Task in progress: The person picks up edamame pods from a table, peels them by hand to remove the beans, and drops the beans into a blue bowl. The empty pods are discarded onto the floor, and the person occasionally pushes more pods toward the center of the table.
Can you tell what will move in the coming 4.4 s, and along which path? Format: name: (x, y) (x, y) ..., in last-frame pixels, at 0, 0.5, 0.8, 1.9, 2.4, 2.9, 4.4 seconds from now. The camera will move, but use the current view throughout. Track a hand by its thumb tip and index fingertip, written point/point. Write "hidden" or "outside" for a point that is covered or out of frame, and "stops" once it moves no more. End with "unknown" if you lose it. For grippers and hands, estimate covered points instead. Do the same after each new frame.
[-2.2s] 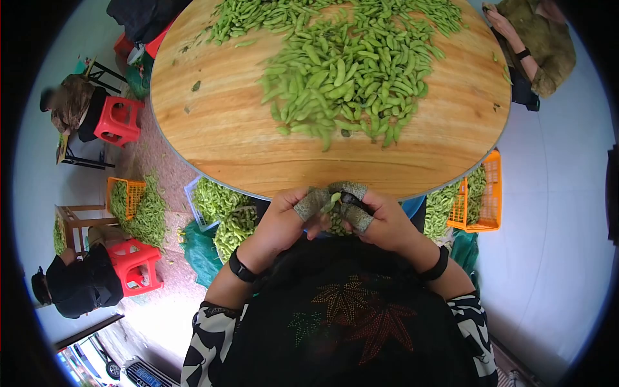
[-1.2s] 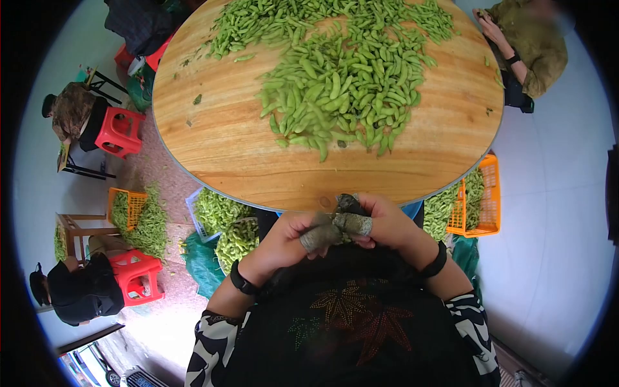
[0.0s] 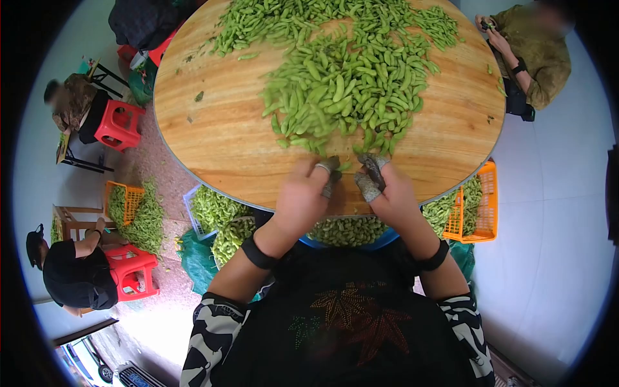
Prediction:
small black peeling blade: (373, 172) (366, 206) (353, 219) (345, 228) (341, 233) (326, 187) (347, 202)
green edamame pod: (344, 166) (343, 195) (339, 221) (338, 232) (277, 213) hidden hidden
short green edamame pod: hidden (315, 184) (315, 184) (315, 184) (315, 184) hidden (324, 208)
left hand: (327, 179)/(332, 164) (334, 220)/(343, 206) (333, 235)/(333, 233) (320, 251)/(326, 243) (263, 227)/(272, 211) (276, 206)/(277, 187) (307, 208)/(316, 215)
right hand: (363, 183)/(366, 166) (362, 221)/(351, 203) (353, 234)/(337, 222) (339, 243)/(349, 229) (339, 238)/(342, 224) (319, 197)/(325, 183) (334, 215)/(328, 201)

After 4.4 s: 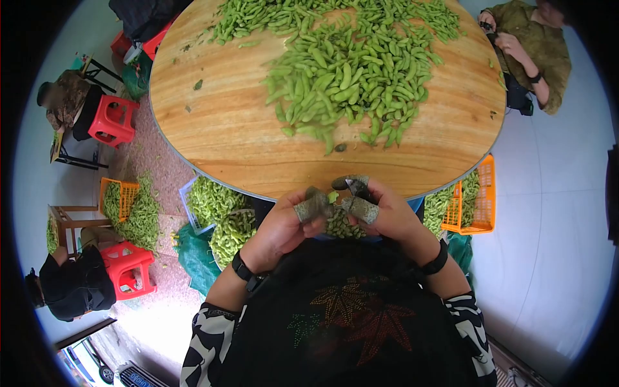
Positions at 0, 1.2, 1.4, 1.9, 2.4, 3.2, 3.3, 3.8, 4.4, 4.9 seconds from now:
small black peeling blade: (358, 191) (341, 164) (348, 202) (361, 194) (376, 186) (370, 200) (370, 202) (362, 195) stops
left hand: (318, 197)/(327, 204) (193, 202)/(192, 200) (206, 180)/(198, 174) (322, 151)/(316, 151) (346, 203)/(343, 197) (338, 205)/(342, 194) (341, 206)/(342, 196) (347, 204)/(342, 198) (350, 214)/(351, 217) (339, 209)/(337, 212)
right hand: (346, 204)/(337, 190) (349, 175)/(350, 163) (358, 211)/(361, 199) (472, 226)/(475, 220) (364, 197)/(360, 183) (364, 209)/(349, 189) (363, 211)/(346, 194) (363, 203)/(348, 196) (356, 210)/(359, 198) (348, 203)/(351, 195)

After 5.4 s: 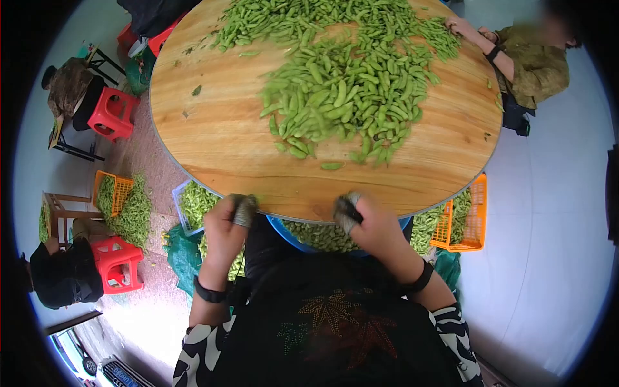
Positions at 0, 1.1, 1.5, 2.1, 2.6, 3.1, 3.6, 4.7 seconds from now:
small black peeling blade: (350, 210) (336, 210) (337, 213) (345, 202) (343, 192) (284, 216) (355, 151) (347, 211)
green edamame pod: (331, 165) (313, 195) (322, 210) (325, 214) (257, 203) hidden hidden hidden
left hand: (251, 202)/(251, 204) (309, 209)/(316, 205) (310, 223)/(309, 220) (316, 222)/(324, 225) (261, 214)/(265, 212) (217, 206)/(210, 193) (317, 211)/(317, 196) (322, 213)/(320, 209)
right hand: (340, 222)/(342, 205) (332, 224)/(328, 195) (332, 229)/(321, 201) (339, 214)/(328, 202) (338, 192)/(346, 184) (293, 218)/(293, 211) (351, 162)/(363, 153) (341, 222)/(327, 206)

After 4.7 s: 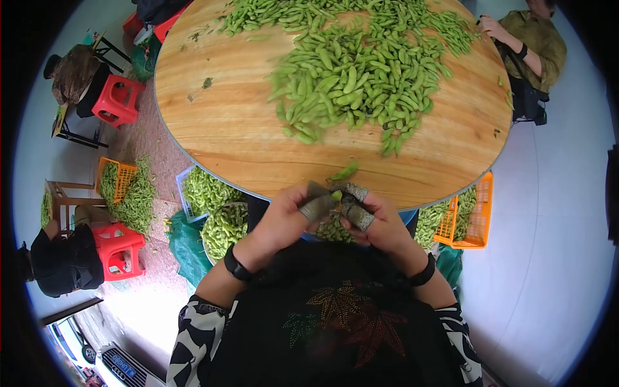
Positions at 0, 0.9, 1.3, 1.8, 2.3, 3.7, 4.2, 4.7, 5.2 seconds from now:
small black peeling blade: (354, 200) (362, 201) (348, 219) (352, 181) (369, 200) (357, 197) (370, 196) (344, 206) (348, 180)
green edamame pod: (337, 195) (338, 211) (338, 224) hidden hidden hidden hidden hidden hidden
curved green edamame pod: (344, 172) (344, 172) (344, 172) (335, 176) (341, 198) (340, 193) (336, 191) (331, 208) hidden
left hand: (328, 201)/(326, 197) (331, 215)/(334, 216) (324, 235)/(328, 234) (229, 185)/(223, 161) (328, 209)/(341, 205) (331, 214)/(331, 212) (324, 206)/(332, 212) (306, 225)/(326, 215) (183, 188)/(178, 173)
right hand: (347, 211)/(334, 194) (349, 210)/(350, 194) (339, 235)/(346, 220) (355, 187)/(349, 169) (357, 208)/(355, 187) (355, 207)/(342, 199) (354, 210)/(350, 182) (347, 221)/(350, 204) (338, 191)/(342, 176)

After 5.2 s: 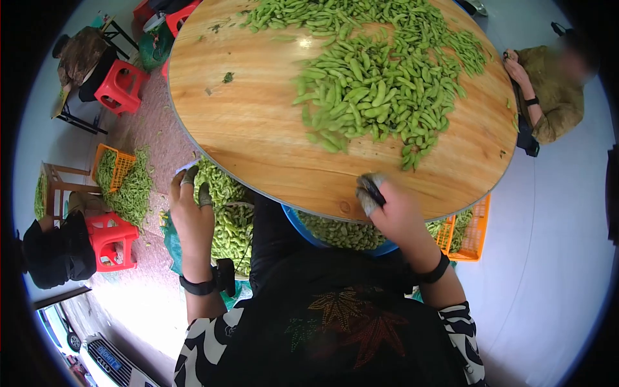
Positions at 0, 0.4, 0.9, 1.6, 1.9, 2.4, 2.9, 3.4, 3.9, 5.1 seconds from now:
small black peeling blade: (373, 192) (342, 157) (376, 181) (382, 187) (385, 183) (369, 196) (384, 192) (375, 202) (372, 205) (383, 200)
green edamame pod: hidden hidden (353, 172) (361, 200) (340, 196) (350, 196) (360, 196) (348, 185) (356, 199) hidden
left hand: (199, 186)/(195, 170) (299, 154)/(305, 139) (341, 190)/(344, 188) (352, 214)/(354, 205) (349, 207)/(350, 189) (345, 216)/(345, 185) (361, 209)/(369, 187) (344, 198)/(352, 193) (350, 214)/(348, 207) (365, 217)/(359, 230)
right hand: (363, 202)/(367, 187) (348, 170)/(349, 154) (363, 188)/(369, 174) (366, 198)/(366, 195) (370, 191)/(375, 186) (351, 208)/(356, 201) (371, 198)/(365, 194) (370, 217)/(363, 187) (368, 215)/(352, 195) (373, 212)/(373, 211)

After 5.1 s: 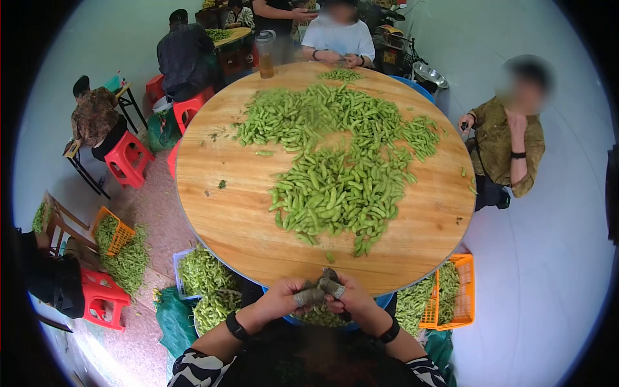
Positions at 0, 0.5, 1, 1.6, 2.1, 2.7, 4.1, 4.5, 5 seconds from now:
small black peeling blade: (331, 277) (339, 278) (334, 277) (330, 291) (336, 288) (333, 259) (325, 289) (331, 280) (328, 287)
short green edamame pod: (330, 256) (330, 256) (330, 256) (330, 256) (330, 256) (326, 254) (313, 285) (315, 290) hidden
left hand: (316, 289)/(314, 300) (320, 289)/(324, 298) (310, 268)/(312, 279) (303, 266)/(310, 278) (315, 288)/(319, 289) (221, 270)/(213, 264) (305, 288)/(312, 292) (313, 299)/(316, 299) (310, 294)/(310, 295)
right hand: (324, 286)/(323, 285) (329, 281)/(326, 283) (318, 284)/(322, 275) (323, 293)/(327, 282) (323, 298)/(331, 283) (329, 262)/(334, 253) (322, 297)/(311, 284) (318, 289)/(318, 287) (320, 290)/(320, 281)

